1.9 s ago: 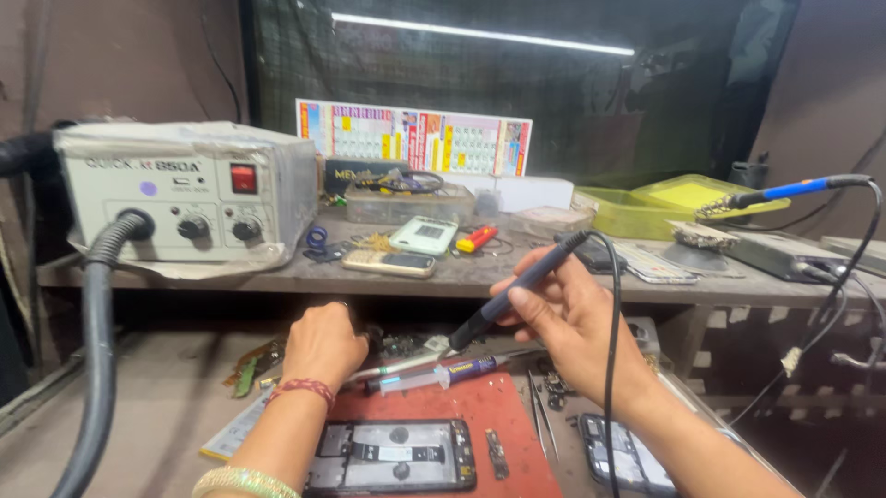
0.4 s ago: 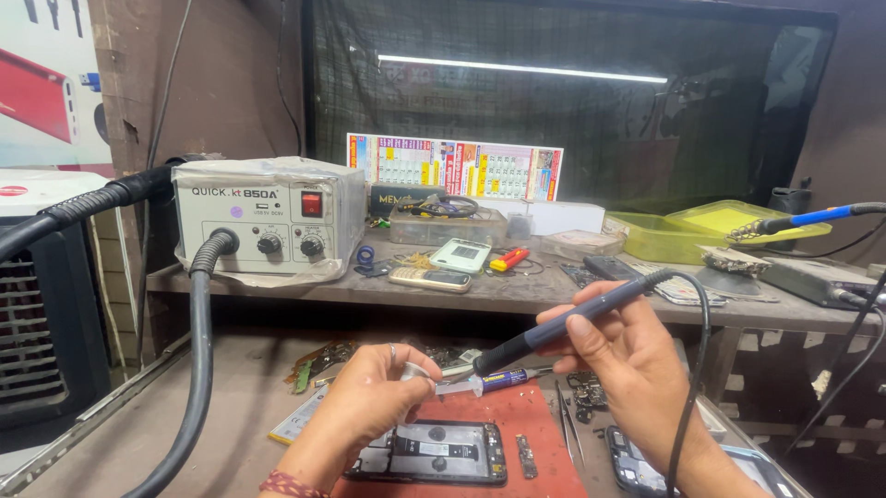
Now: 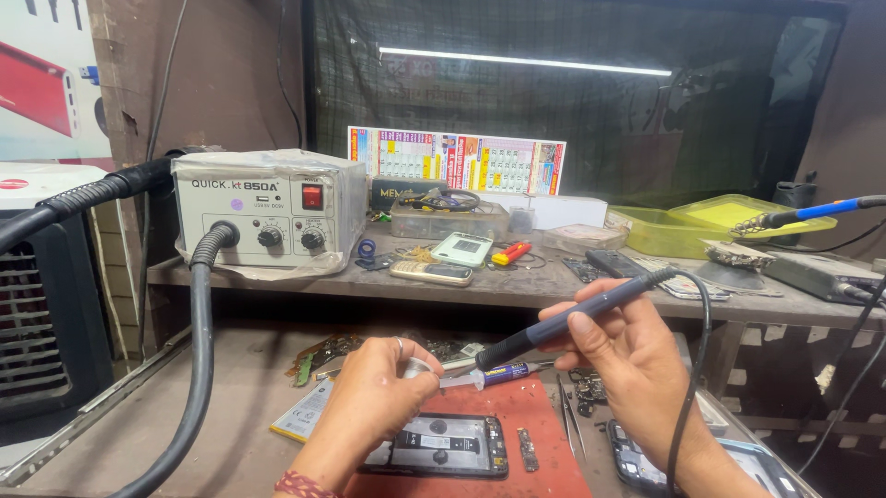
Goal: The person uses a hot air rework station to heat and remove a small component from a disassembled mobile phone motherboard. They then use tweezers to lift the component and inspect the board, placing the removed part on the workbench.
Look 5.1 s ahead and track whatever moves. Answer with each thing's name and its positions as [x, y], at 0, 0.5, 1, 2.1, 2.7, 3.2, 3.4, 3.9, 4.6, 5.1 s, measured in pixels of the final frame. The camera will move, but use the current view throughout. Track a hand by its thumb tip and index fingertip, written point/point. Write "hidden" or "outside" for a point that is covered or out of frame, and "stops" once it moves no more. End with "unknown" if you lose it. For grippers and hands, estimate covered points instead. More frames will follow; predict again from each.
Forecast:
dark blue soldering iron: [556, 326] [555, 327] [555, 329] [555, 329] [576, 336] [593, 357] [607, 365] [644, 399] [639, 407] [640, 407]
white solder wire tube: [415, 369] [414, 368] [412, 369] [426, 368] hidden hidden hidden [378, 366] stops
left hand: [429, 379]/[433, 376] [428, 377]/[433, 372] [427, 381]/[432, 378] [432, 383]/[439, 375] [379, 347]/[386, 344] [400, 354]/[395, 338] [429, 361]/[427, 342] [515, 456]/[508, 406] [526, 464]/[520, 417] [525, 466]/[518, 421]
right hand: [580, 313]/[576, 297] [580, 316]/[578, 299] [580, 316]/[577, 301] [578, 318]/[576, 301] [591, 328]/[590, 314] [609, 342]/[610, 336] [620, 347]/[622, 345] [660, 370]/[668, 376] [655, 378]/[668, 390] [656, 378]/[668, 391]

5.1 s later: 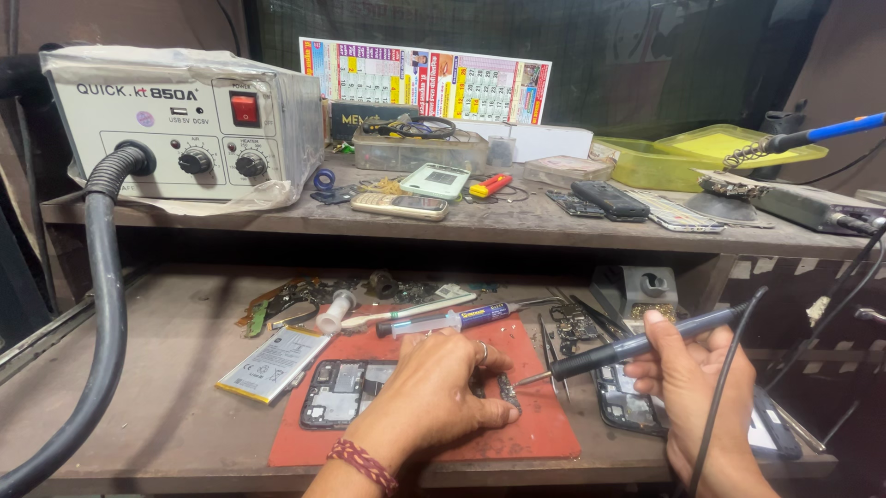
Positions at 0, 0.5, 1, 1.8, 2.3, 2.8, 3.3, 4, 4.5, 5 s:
dark blue soldering iron: [633, 349] [631, 350] [639, 350] [640, 350] [642, 350] [636, 349] [661, 328] [764, 250] [721, 243] [714, 246]
left hand: [508, 419]/[500, 369] [508, 419]/[503, 370] [511, 420]/[503, 367] [508, 419]/[501, 364] [509, 417]/[501, 365] [510, 419]/[502, 365] [522, 404]/[512, 337] [618, 304]/[628, 264] [622, 318]/[619, 278] [622, 330]/[622, 281]
right hand: [654, 317]/[665, 330] [654, 320]/[664, 332] [661, 319]/[672, 332] [661, 321]/[672, 334] [663, 320]/[673, 332] [658, 319]/[667, 332] [691, 301]/[693, 312] [762, 254]/[773, 240] [719, 248]/[724, 229] [714, 257]/[707, 243]

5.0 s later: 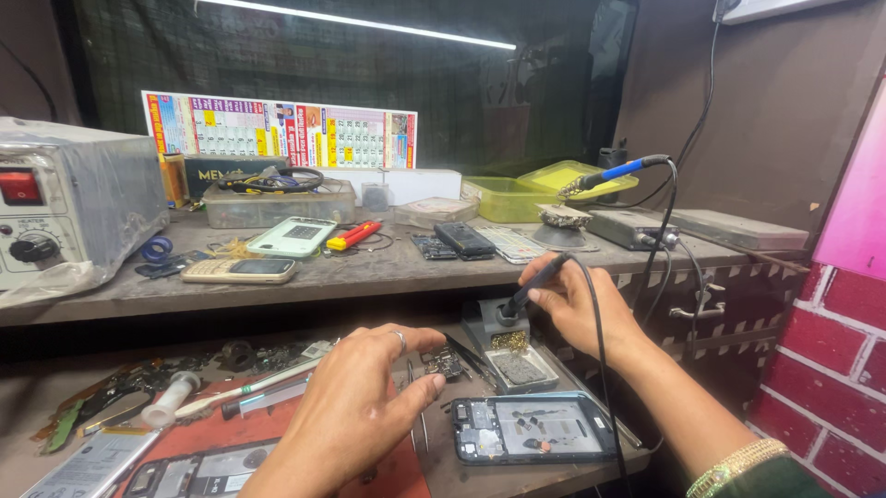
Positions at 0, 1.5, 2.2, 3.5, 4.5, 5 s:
dark blue soldering iron: [534, 284] [541, 307] stops
left hand: [438, 384]/[440, 334] [419, 410]/[422, 349] [271, 447]/[279, 392] [272, 478]/[286, 432] [278, 476]/[281, 449] [277, 479]/[281, 449]
right hand: [534, 294]/[527, 282] [603, 250]/[588, 243] [406, 418]/[408, 388] [337, 433]/[316, 433] [339, 446]/[311, 447] [340, 444]/[313, 447]

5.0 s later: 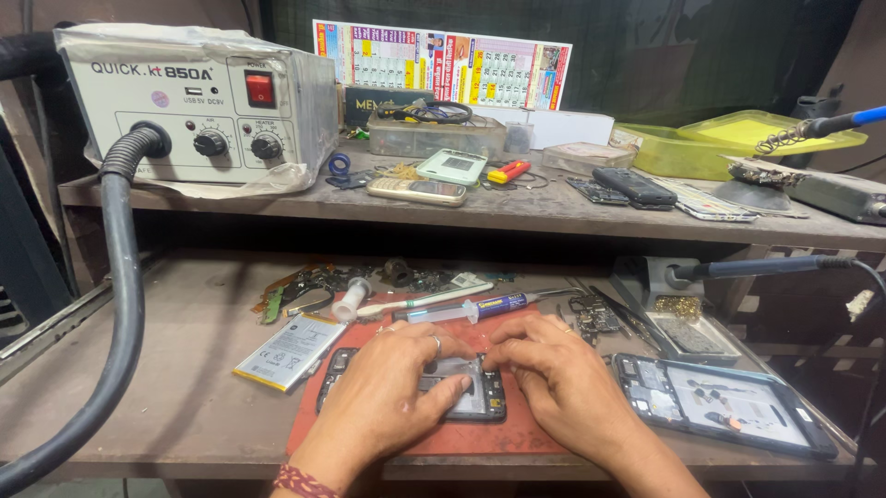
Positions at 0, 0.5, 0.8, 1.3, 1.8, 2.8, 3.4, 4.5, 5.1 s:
small dark wire spool: [397, 273] [397, 273] [397, 273] [397, 273] [399, 263] [402, 243] [448, 280] [475, 297] [483, 302]
left hand: [464, 385]/[463, 360] [462, 386]/[464, 364] [463, 383]/[463, 363] [461, 386]/[465, 359] [393, 275]/[402, 263] [389, 259]/[403, 244] [442, 308]/[457, 265] [461, 283]/[470, 250] [452, 269]/[445, 267]
right hand: [519, 367]/[494, 364] [519, 367]/[492, 362] [519, 368]/[490, 363] [518, 361]/[493, 350] [521, 314]/[504, 306] [502, 282]/[487, 279] [491, 300]/[475, 256] [484, 305]/[460, 267] [491, 310]/[467, 285]

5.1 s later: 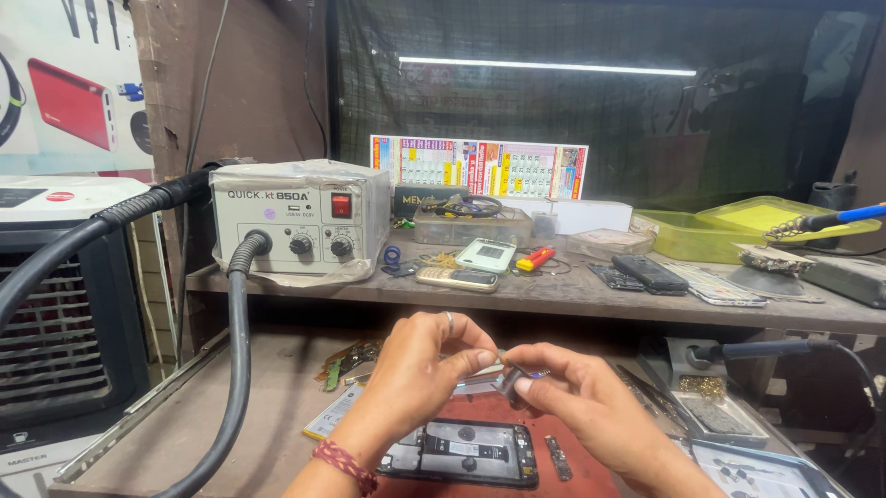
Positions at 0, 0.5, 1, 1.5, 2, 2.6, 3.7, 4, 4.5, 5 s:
small dark wire spool: [515, 383] [520, 374] [538, 369] [550, 343] [557, 347] [462, 350] hidden hidden hidden hidden
phone motherboard: [616, 391] [616, 391] [616, 391] [616, 391] [616, 391] [616, 391] [616, 391] [616, 391] [615, 385] [548, 365]
left hand: [489, 356]/[484, 354] [497, 332]/[488, 331] [495, 322]/[488, 323] [553, 351]/[536, 312] [561, 379]/[565, 328] [452, 361]/[463, 342] [543, 377]/[552, 341] [556, 385]/[558, 347] [542, 392]/[543, 356] [530, 354]/[519, 318]
right hand: [522, 390]/[502, 368] [525, 382]/[510, 339] [545, 381]/[525, 344] [555, 361]/[544, 306] [558, 364]/[549, 297] [553, 364]/[546, 339] [639, 402]/[615, 366] [641, 408]/[603, 365] [639, 422]/[599, 356] [552, 408]/[540, 315]

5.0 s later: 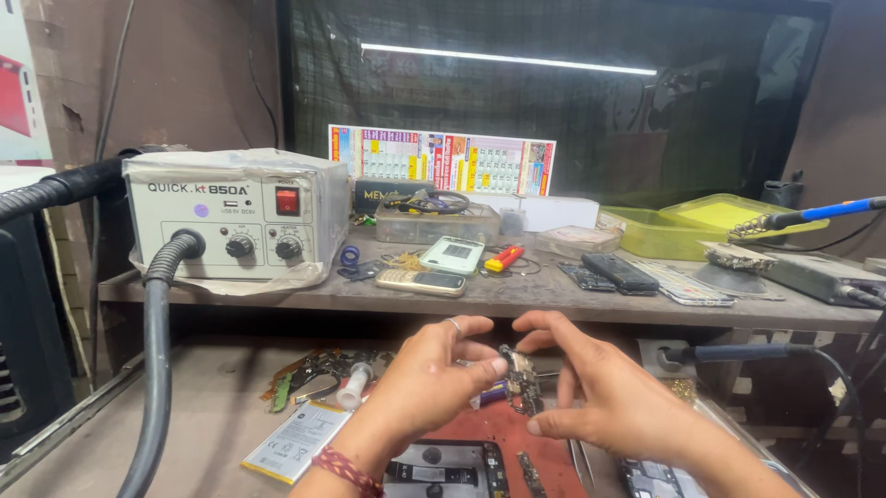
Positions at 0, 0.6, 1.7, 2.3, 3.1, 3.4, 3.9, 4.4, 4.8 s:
phone motherboard: [522, 380] [488, 387] [485, 400] [477, 400] [467, 399] [465, 400] [469, 402] [479, 407] [485, 419]
left hand: [502, 368]/[489, 326] [466, 375]/[461, 334] [463, 384]/[459, 334] [456, 386]/[452, 336] [447, 381]/[448, 336] [446, 384]/[445, 338] [448, 384]/[447, 339] [462, 390]/[477, 361] [476, 385]/[476, 377]
right hand: [526, 431]/[511, 323] [500, 380]/[495, 312] [499, 367]/[496, 360] [490, 364]/[487, 362] [482, 399]/[477, 336] [485, 410]/[475, 341] [517, 350]/[497, 339] [499, 380]/[489, 356] [499, 390]/[492, 358]

